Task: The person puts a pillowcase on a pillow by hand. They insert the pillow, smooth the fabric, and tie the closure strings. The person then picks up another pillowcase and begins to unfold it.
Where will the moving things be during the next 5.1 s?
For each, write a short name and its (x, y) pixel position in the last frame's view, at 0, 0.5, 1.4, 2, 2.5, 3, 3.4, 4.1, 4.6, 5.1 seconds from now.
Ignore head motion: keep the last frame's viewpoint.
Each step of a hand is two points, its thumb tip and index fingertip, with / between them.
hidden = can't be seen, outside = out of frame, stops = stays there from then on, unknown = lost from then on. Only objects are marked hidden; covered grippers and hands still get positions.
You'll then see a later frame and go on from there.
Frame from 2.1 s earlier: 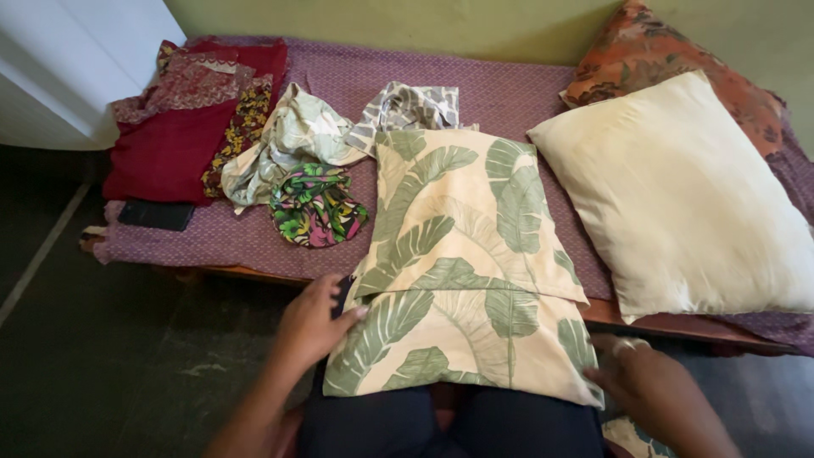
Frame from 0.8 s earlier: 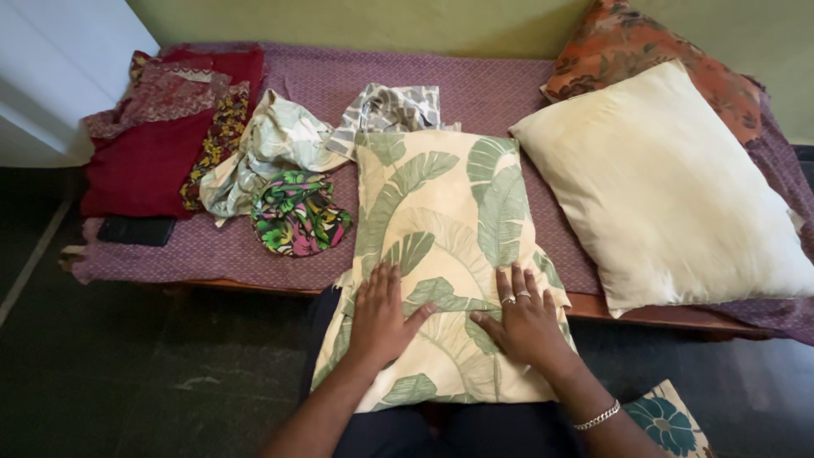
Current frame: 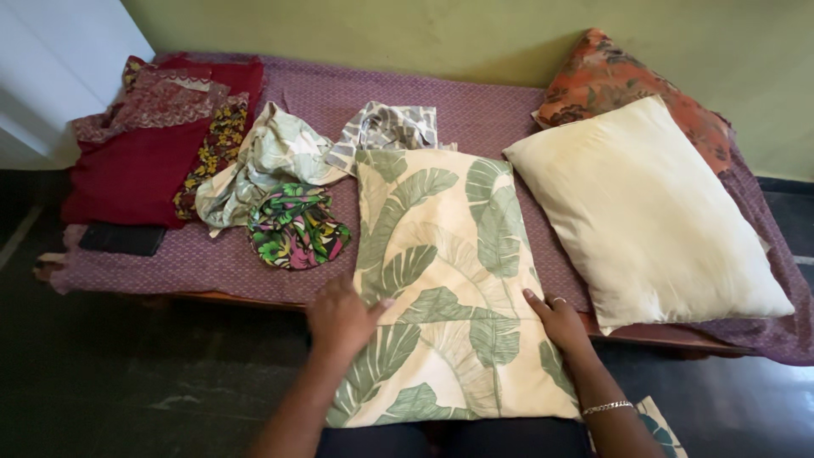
pillow in leaf-print pillowcase: (445, 282) (450, 280) (455, 292) (496, 303) (490, 252) (480, 220) (447, 285) (442, 285) stops
small white fabric tag: hidden hidden hidden hidden (620, 234) (637, 258) (525, 368) (511, 376) (513, 399) (515, 399)
left hand: (392, 301)/(347, 281) (376, 284)/(380, 274) (414, 355)/(392, 280) (308, 214)/(320, 199) (264, 157)/(276, 141) (220, 208)/(241, 199) (305, 340)/(303, 333) (500, 350)/(500, 344) (547, 373)/(517, 360) (536, 373)/(524, 361)
right hand: (528, 293)/(533, 304) (537, 291)/(573, 291) (601, 395)/(597, 357) (679, 407)/(663, 359) (713, 245)/(703, 215) (726, 250)/(718, 227) (578, 365)/(570, 342) (519, 376)/(528, 395) (523, 405)/(528, 419) (528, 403)/(534, 423)

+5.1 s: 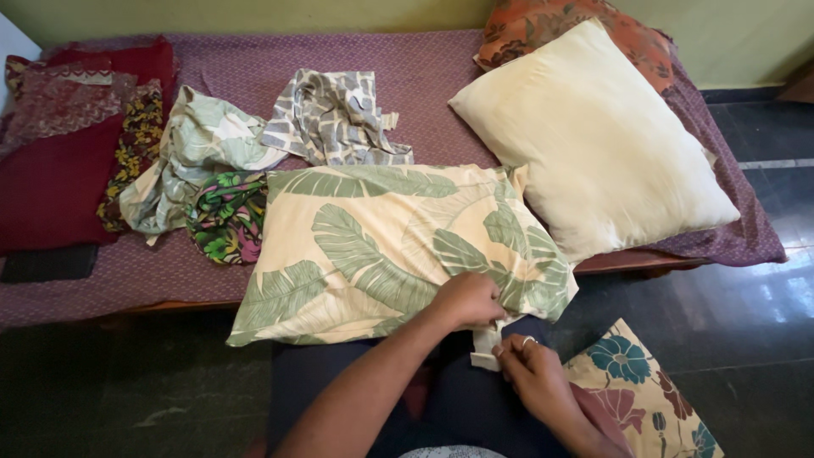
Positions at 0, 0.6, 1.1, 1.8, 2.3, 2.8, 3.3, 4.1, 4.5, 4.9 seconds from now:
small white fabric tag: (486, 347) (485, 344) (485, 347) (494, 337) (492, 335) (489, 333) (489, 340) (498, 335) (491, 331) (485, 333)
left hand: (503, 318)/(491, 309) (505, 314)/(491, 309) (508, 313)/(492, 308) (513, 304)/(489, 311) (508, 299)/(492, 311) (499, 305)/(485, 314) (492, 307)/(484, 313) (506, 341)/(489, 332) (492, 345)/(480, 339) (479, 345)/(472, 344)
right hand: (498, 349)/(505, 367) (492, 355)/(496, 353) (491, 360)/(494, 356) (511, 349)/(514, 362) (511, 350)/(509, 353) (503, 328)/(500, 330) (502, 333)/(502, 336) (506, 326)/(501, 327) (505, 330)/(504, 333) (500, 342)/(502, 343)

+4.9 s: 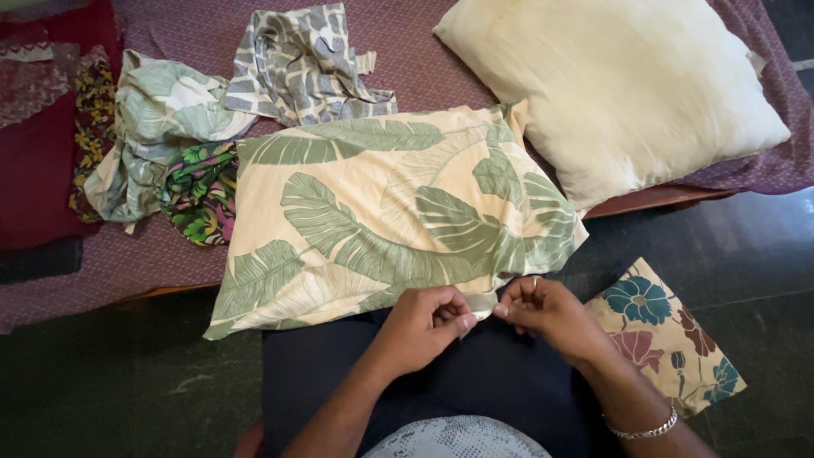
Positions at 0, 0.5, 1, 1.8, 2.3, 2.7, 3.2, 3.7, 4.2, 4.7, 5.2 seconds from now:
small white fabric tag: (481, 305) (480, 310) (487, 317) (487, 316) (489, 311) (493, 306) (495, 308) stops
left hand: (472, 321)/(466, 320) (476, 327)/(472, 327) (487, 347)/(480, 341) (515, 286)/(478, 285) (502, 272)/(490, 272) (504, 271)/(490, 270) (512, 268)/(491, 272) (514, 264)/(490, 270) (516, 264)/(487, 270) (500, 280)/(517, 265) (500, 288)/(505, 284)
right hand: (498, 312)/(501, 312) (499, 318)/(494, 318) (501, 330)/(501, 335) (493, 308)/(500, 325) (498, 299)/(500, 295) (497, 305)/(501, 305) (502, 304)/(508, 307) (512, 290)/(510, 301) (514, 292)/(512, 300) (513, 295)/(513, 293) (512, 303)/(510, 300)

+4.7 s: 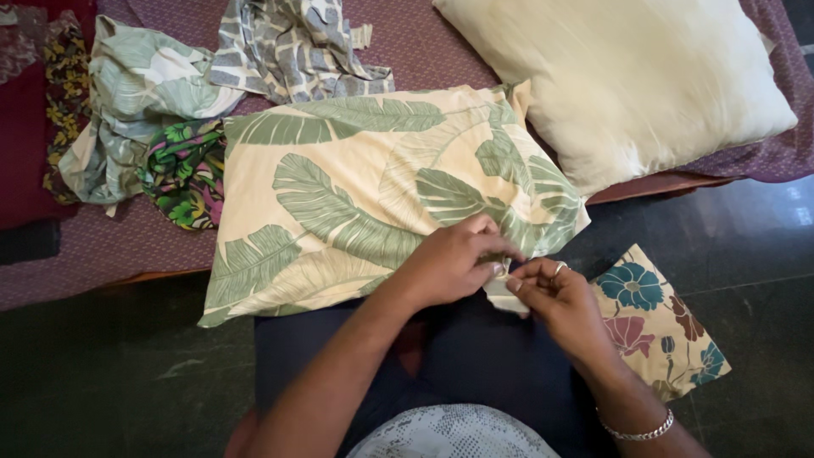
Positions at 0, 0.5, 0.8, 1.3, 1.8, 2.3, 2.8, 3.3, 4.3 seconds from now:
left hand: (500, 272)/(518, 255) (500, 279)/(505, 274) (502, 290)/(502, 273) (506, 275)/(499, 267) (499, 261)/(497, 251) (491, 290)/(492, 298) (492, 292)/(494, 293) (489, 299)/(480, 303) (508, 278)/(504, 269)
right hand: (513, 285)/(512, 283) (511, 293)/(509, 289) (510, 290)/(509, 292) (508, 287)/(513, 290) (515, 286)/(515, 292) (510, 297)/(511, 304) (510, 298)/(503, 301) (504, 293)/(501, 294) (504, 285)/(511, 294)

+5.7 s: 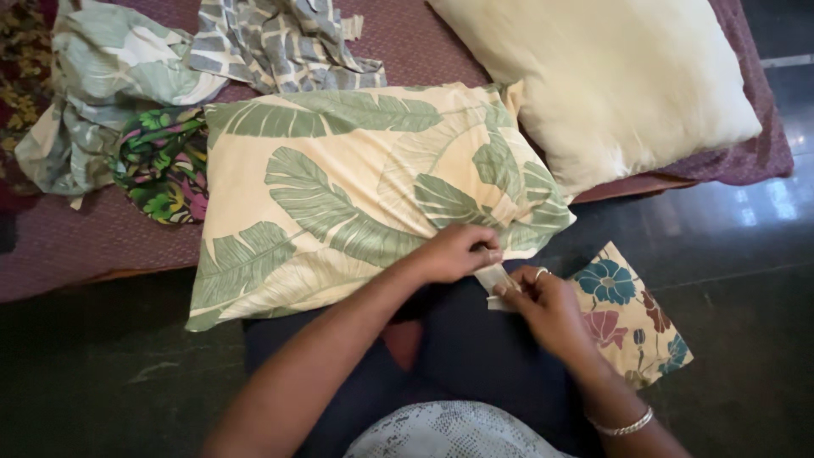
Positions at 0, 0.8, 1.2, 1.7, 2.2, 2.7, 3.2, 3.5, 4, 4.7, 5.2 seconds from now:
pillow in leaf-print pillowcase: (371, 198) (375, 202) (378, 201) (377, 203) (371, 206) (377, 198) (370, 200) (371, 198) (377, 201) (396, 200) (396, 200)
small white fabric tag: (496, 285) (549, 249) (522, 267) (502, 274) (451, 320) (515, 275) (514, 272) (524, 267) (529, 260) (525, 257) (552, 261)
left hand: (500, 259)/(495, 254) (537, 227)/(530, 223) (527, 233)/(519, 231) (527, 230)/(520, 234) (522, 231)/(514, 227) (525, 218)/(522, 226) (506, 235)/(520, 224) (508, 235)/(517, 223) (527, 251)/(525, 239) (516, 240)/(514, 237) (558, 274)/(557, 249)
right hand: (500, 287)/(504, 293) (561, 243)/(556, 252) (529, 263)/(540, 281) (512, 263)/(515, 267) (455, 319)/(464, 323) (529, 273)/(527, 240) (526, 266)/(520, 259) (532, 265)/(532, 249) (546, 252)/(544, 248) (546, 270)/(542, 255) (565, 267)/(567, 253)

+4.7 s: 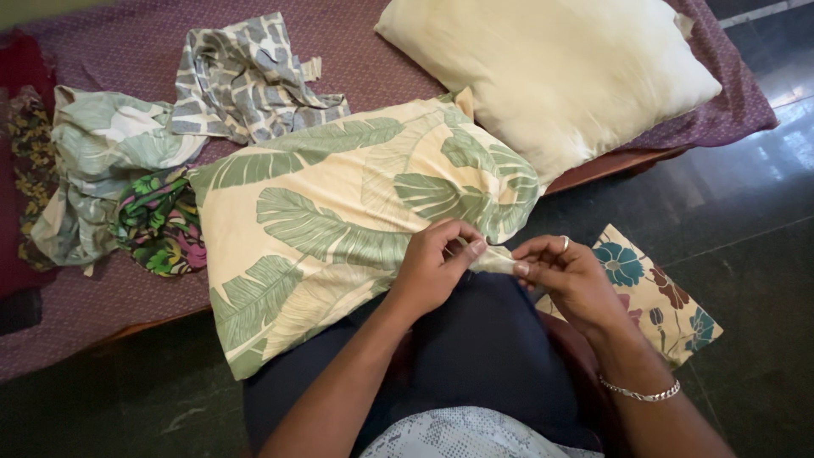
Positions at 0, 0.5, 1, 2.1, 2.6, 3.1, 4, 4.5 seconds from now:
pillow in leaf-print pillowcase: (356, 226) (356, 226) (356, 226) (354, 210) (357, 226) stops
small white fabric tag: (497, 261) (518, 261) (507, 266) hidden hidden hidden hidden hidden
left hand: (481, 246)/(479, 244) (518, 274)/(516, 249) (504, 266)/(502, 257) (454, 264)/(439, 229) (438, 262)/(441, 253) (438, 262)/(433, 261) (478, 275)/(483, 274) (479, 292)/(484, 295)
right hand: (523, 270)/(518, 256) (537, 264)/(537, 250) (520, 270)/(516, 253) (526, 197)/(535, 173) (505, 228)/(509, 199) (496, 242)/(494, 234) (497, 264)/(494, 269) (494, 281)/(493, 286)

